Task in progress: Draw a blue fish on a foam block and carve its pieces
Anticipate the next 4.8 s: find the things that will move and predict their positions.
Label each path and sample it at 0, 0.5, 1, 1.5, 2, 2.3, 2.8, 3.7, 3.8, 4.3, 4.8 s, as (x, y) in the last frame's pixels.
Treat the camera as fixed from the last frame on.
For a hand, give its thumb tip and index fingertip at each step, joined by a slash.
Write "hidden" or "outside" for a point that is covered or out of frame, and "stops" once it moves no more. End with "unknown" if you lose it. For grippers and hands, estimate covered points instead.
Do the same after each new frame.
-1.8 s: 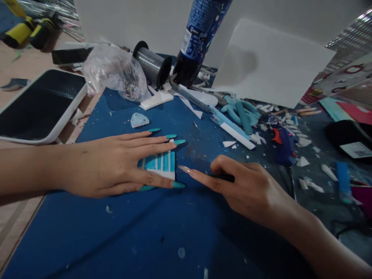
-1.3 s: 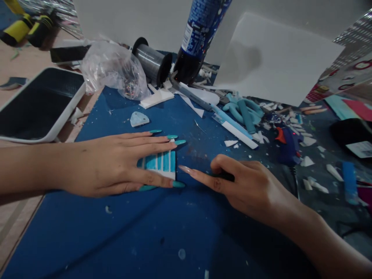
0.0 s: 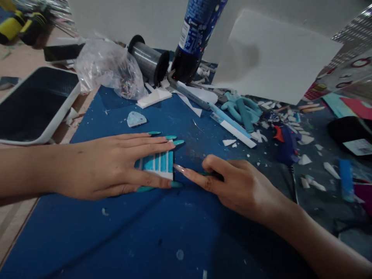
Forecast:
dark-handled craft knife: (212, 175) (217, 175) (210, 176) (217, 174) (225, 162) (214, 162) (211, 163) (209, 164) (210, 165) (214, 163) (207, 165)
blue foam strip with white edge: hidden hidden hidden (173, 155) (177, 138) (180, 140) stops
left hand: (138, 182)/(172, 185) (135, 180)/(170, 182) (135, 178)/(171, 183) (135, 181)/(171, 183) (138, 192)/(174, 188) (135, 197)/(171, 187) (133, 190)/(169, 191) stops
right hand: (210, 167)/(181, 163) (214, 168)/(184, 164) (214, 169)/(183, 166) (218, 167)/(185, 159) (222, 158)/(188, 149) (212, 158)/(181, 153) (212, 159)/(182, 156) (212, 160)/(179, 155) (211, 160)/(179, 155) (213, 160)/(183, 155) (204, 159)/(182, 157)

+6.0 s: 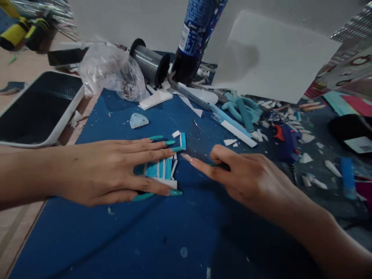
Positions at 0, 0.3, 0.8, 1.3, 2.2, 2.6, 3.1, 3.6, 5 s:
dark-handled craft knife: (218, 166) (227, 165) (216, 162) (218, 178) (215, 185) (215, 185) (215, 183) (209, 182) (211, 185)
right hand: (227, 163)/(190, 155) (228, 163)/(191, 156) (218, 158)/(186, 154) (215, 173)/(184, 172) (208, 181)/(185, 174) (210, 179)/(184, 172) (201, 181)/(187, 174) (190, 181)/(200, 187) (204, 180)/(183, 173)

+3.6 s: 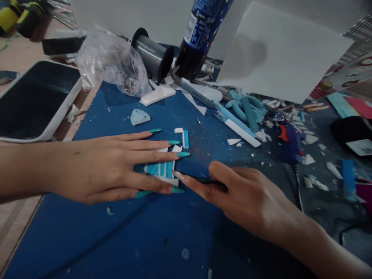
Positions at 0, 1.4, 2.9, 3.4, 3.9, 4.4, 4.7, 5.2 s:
dark-handled craft knife: (213, 183) (214, 186) (214, 181) (233, 176) (228, 174) (215, 171) stops
double-striped blue and white foam piece: hidden hidden (171, 161) (175, 154) (185, 145) stops
left hand: (137, 187)/(172, 188) (138, 189)/(173, 188) (139, 190)/(175, 189) (139, 190)/(174, 189) (138, 193)/(175, 195) stops
right hand: (194, 182)/(202, 187) (208, 181)/(185, 173) (208, 176)/(194, 175) (230, 173)/(194, 163) (226, 167)/(189, 159) (214, 166)/(181, 161) (218, 164)/(183, 162) (219, 165)/(182, 162)

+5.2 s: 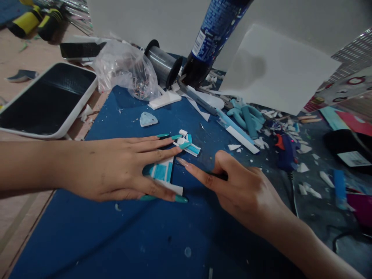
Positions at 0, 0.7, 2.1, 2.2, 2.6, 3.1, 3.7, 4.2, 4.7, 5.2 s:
dark-handled craft knife: (216, 175) (211, 174) (213, 175) (218, 174) (219, 186) (219, 185) (219, 185) (215, 186) (211, 183) (209, 181)
right hand: (222, 169)/(186, 164) (215, 169)/(183, 162) (206, 174)/(181, 163) (212, 173)/(184, 163) (194, 180)/(191, 166) (193, 181)/(188, 164) (190, 178)/(188, 166) (191, 178)/(189, 167) (187, 176)/(183, 164) (188, 180)/(172, 169)

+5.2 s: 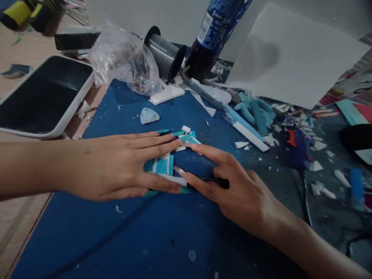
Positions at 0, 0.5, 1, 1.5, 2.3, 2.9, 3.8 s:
blue-painted white foam block: (162, 166) (162, 166) (160, 166) (161, 165) (161, 168) (165, 177) (165, 177)
dark-handled craft knife: (214, 181) (217, 184) (214, 183) (208, 181) (234, 173) (217, 181) (217, 182)
thin blue foam strip: hidden hidden hidden (171, 163) (182, 158) stops
left hand: (149, 192)/(182, 188) (147, 192)/(181, 186) (149, 191)/(180, 185) (148, 191)/(180, 187) (146, 208)/(189, 191) (148, 197)/(185, 196) (145, 196)/(184, 199)
right hand: (192, 180)/(174, 169) (189, 176)/(180, 146) (192, 180)/(180, 151) (192, 181)/(172, 166) (227, 165)/(193, 157) (203, 181)/(175, 166) (196, 178)/(176, 160)

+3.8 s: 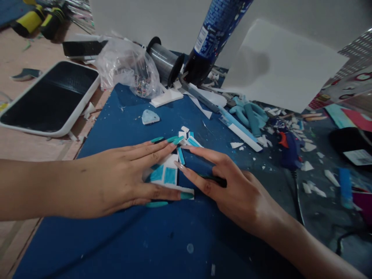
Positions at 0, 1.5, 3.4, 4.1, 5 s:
right hand: (195, 176)/(176, 158) (199, 178)/(172, 167) unknown

